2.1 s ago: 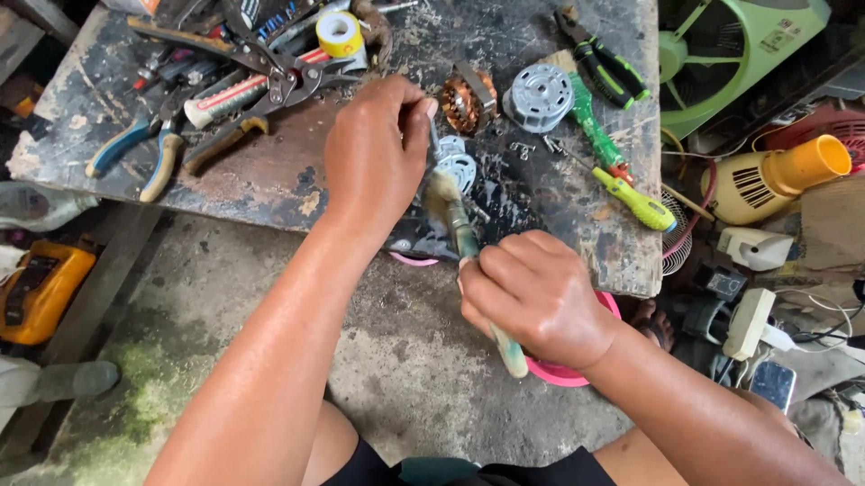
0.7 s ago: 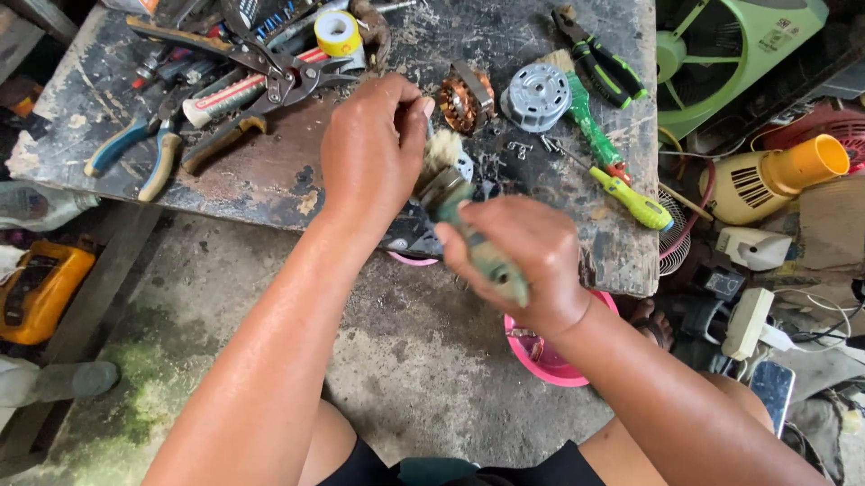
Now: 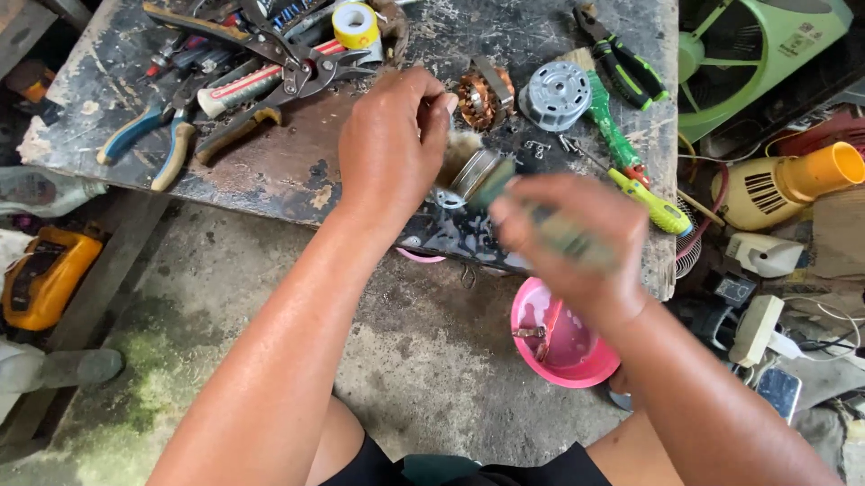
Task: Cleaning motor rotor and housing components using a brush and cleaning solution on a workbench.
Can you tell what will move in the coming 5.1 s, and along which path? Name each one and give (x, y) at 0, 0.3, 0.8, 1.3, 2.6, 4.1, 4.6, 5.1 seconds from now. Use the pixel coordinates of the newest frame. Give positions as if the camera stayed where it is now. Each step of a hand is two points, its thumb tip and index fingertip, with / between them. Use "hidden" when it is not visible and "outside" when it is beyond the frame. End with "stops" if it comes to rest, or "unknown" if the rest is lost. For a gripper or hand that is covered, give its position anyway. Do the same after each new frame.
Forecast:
worn paintbrush with olive-green wooden handle: (520, 205) (576, 157) (561, 157) (584, 152) (553, 191) (484, 254) (471, 269) (464, 258)
silver motor housing with shaft and side rod: (450, 186) (459, 178) (456, 182) (456, 178) (438, 173) (466, 159) stops
left hand: (446, 101)/(438, 109) (445, 102)/(439, 111) (444, 100)/(438, 113) (427, 115)/(432, 120) (367, 141)/(377, 140) (437, 102)/(428, 120) stops
right hand: (501, 207)/(504, 200) (584, 133)/(584, 150) (566, 145)/(564, 152) (594, 131)/(593, 151) (557, 180)/(559, 187) (467, 255)/(492, 270) (456, 264)/(470, 276) (464, 293)/(448, 282)

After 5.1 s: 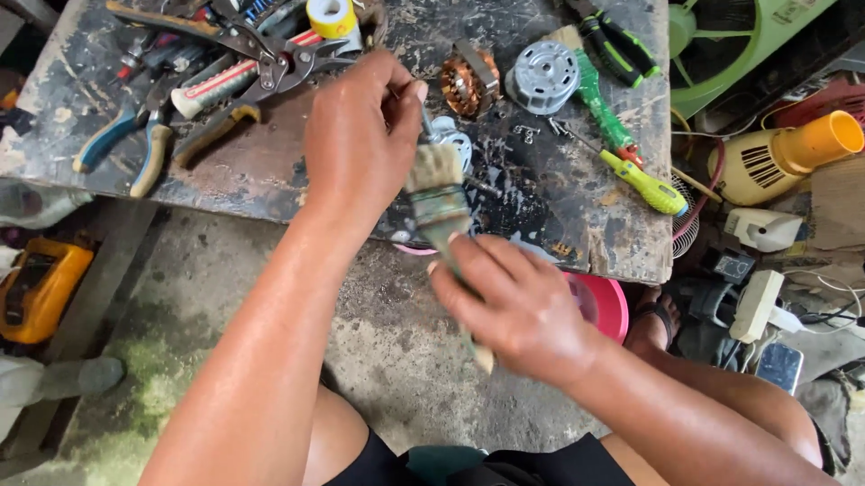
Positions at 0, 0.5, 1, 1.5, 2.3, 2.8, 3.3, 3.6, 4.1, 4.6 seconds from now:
worn paintbrush with olive-green wooden handle: (453, 250) (457, 266) (495, 248) (556, 191) (598, 143) (599, 161) (605, 174) (638, 167) (564, 195) (541, 217)
silver motor housing with shaft and side rod: (447, 149) (446, 152) (444, 160) (442, 161) (446, 172) (448, 168) (451, 164) (445, 163) (445, 156) (446, 156)
left hand: (419, 89)/(410, 106) (417, 91)/(408, 105) (417, 89)/(410, 107) (417, 91)/(411, 109) (430, 120)/(431, 125) (492, 126)/(488, 123) (437, 108)/(432, 114) (416, 93)/(405, 110) (420, 77)/(411, 96) (422, 73)/(415, 94)
right hand: (455, 286)/(437, 276) (475, 283)/(448, 285) (498, 279)/(489, 264) (552, 209)/(558, 186) (597, 136)/(614, 118) (596, 160)/(612, 147) (596, 168)/(617, 160) (646, 166)/(675, 150) (557, 199)/(584, 195) (540, 223)/(569, 221)

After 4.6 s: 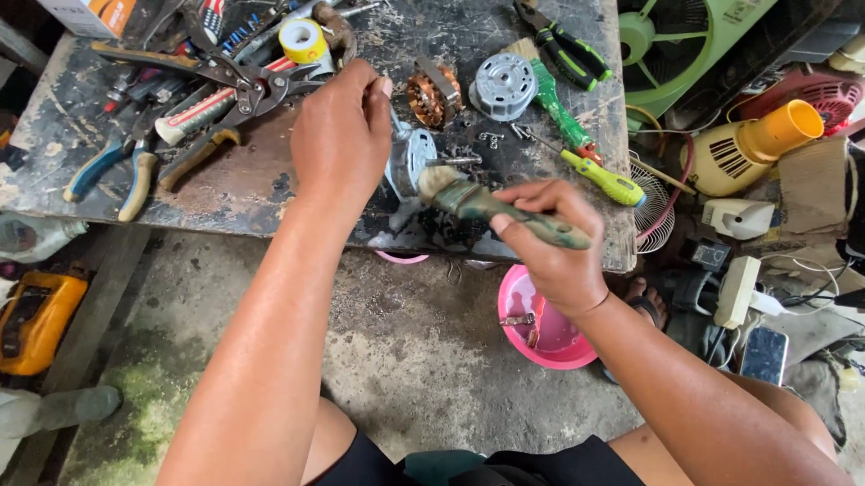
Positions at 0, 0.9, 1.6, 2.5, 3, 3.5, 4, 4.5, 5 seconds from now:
worn paintbrush with olive-green wooden handle: (500, 212) (515, 200) (547, 197) (522, 173) (525, 182) (513, 191) (563, 350) (567, 325) (558, 322)
silver motor housing with shaft and side rod: (411, 162) (413, 171) (450, 154) (410, 184) stops
left hand: (382, 88)/(377, 107) (380, 115)/(366, 132) (401, 135)/(407, 148) (342, 212)/(337, 213) (340, 214)/(335, 220) (332, 211)/(329, 214) (336, 221)/(322, 215) (331, 223)/(326, 220) (333, 221)/(323, 209)
right hand: (501, 218)/(526, 213) (511, 203)/(535, 197) (540, 203)/(562, 200) (527, 169)/(543, 160) (516, 187)/(541, 183) (510, 200)/(530, 193) (555, 355)/(557, 344) (574, 332)/(572, 321) (565, 331)/(558, 319)

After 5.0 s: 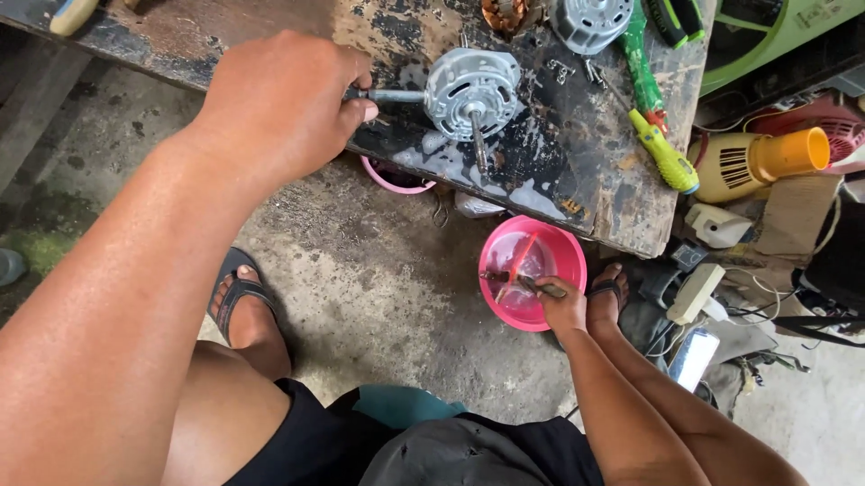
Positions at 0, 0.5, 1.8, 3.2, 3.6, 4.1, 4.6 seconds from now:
worn paintbrush with olive-green wooden handle: (537, 285) (572, 271) (541, 305) (651, 89) (639, 114) (631, 127) (619, 133)
left hand: (366, 111)/(354, 92) (378, 105)/(361, 99) (376, 114)/(361, 96) (365, 97)/(366, 106) (361, 94)/(373, 101) (368, 99)/(373, 100) (374, 113)/(372, 107)
right hand: (541, 295)/(538, 283) (575, 269)/(580, 275) (548, 316)/(540, 306) (631, 94)/(660, 77) (650, 121)/(673, 112) (637, 134)/(658, 131) (610, 142)/(626, 132)

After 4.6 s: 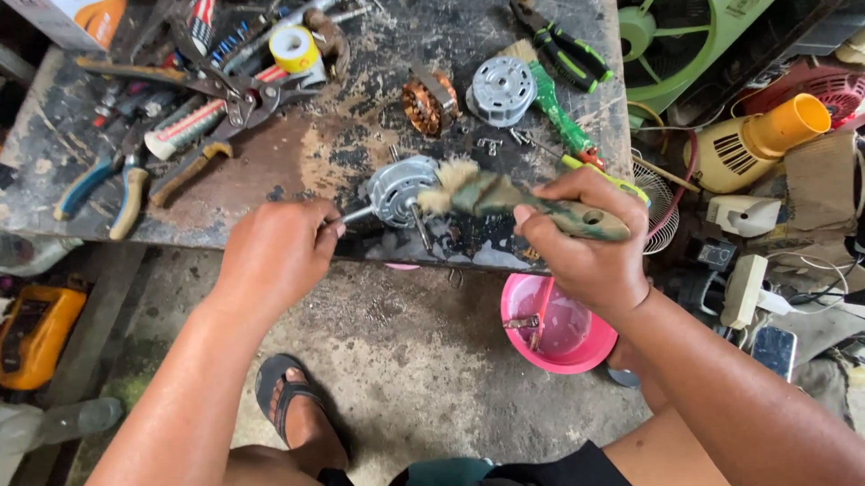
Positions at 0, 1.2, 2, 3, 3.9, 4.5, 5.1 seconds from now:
worn paintbrush with olive-green wooden handle: (520, 204) (500, 224) (486, 247) (522, 201) (465, 241) (387, 244) (390, 243)
left hand: (333, 238)/(334, 231) (327, 228)/(327, 223) (324, 228)/(323, 225) (324, 227)/(325, 220) (306, 237)/(310, 236) (301, 233)/(313, 231) (297, 246)/(317, 237)
right hand: (517, 212)/(524, 203) (500, 238)/(506, 228) (490, 270)/(488, 263) (515, 209)/(523, 199) (469, 259)/(473, 240) (383, 262)/(386, 250) (384, 265)/(394, 250)

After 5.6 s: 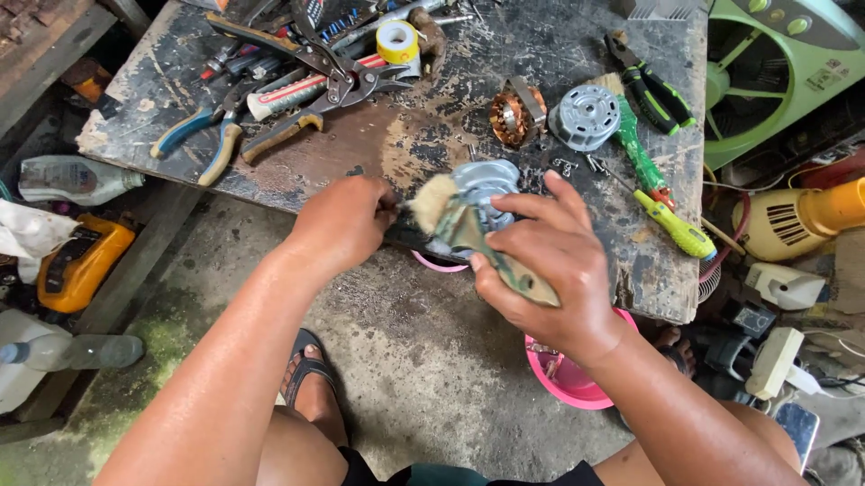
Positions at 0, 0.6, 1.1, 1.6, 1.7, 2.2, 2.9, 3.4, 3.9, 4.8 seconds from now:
worn paintbrush with olive-green wooden handle: (484, 246) (480, 241) (465, 262) (454, 267) (459, 292) (454, 277) (466, 256) (528, 230) (561, 208) (579, 211)
left hand: (380, 221)/(386, 230) (368, 220)/(382, 231) (371, 221)/(383, 232) (371, 221)/(383, 234) (378, 218)/(388, 234) (360, 224)/(389, 226) (384, 218)/(389, 226) (383, 216)/(384, 227) (379, 216)/(386, 228) (397, 211)/(398, 218)
right hand: (474, 260)/(484, 253) (469, 260)/(477, 254) (456, 270)/(481, 278) (442, 282)/(465, 291) (447, 293)/(464, 304) (437, 292)/(466, 296) (464, 277)/(472, 272) (515, 246)/(531, 236) (565, 220)/(569, 216) (580, 225)/(585, 221)

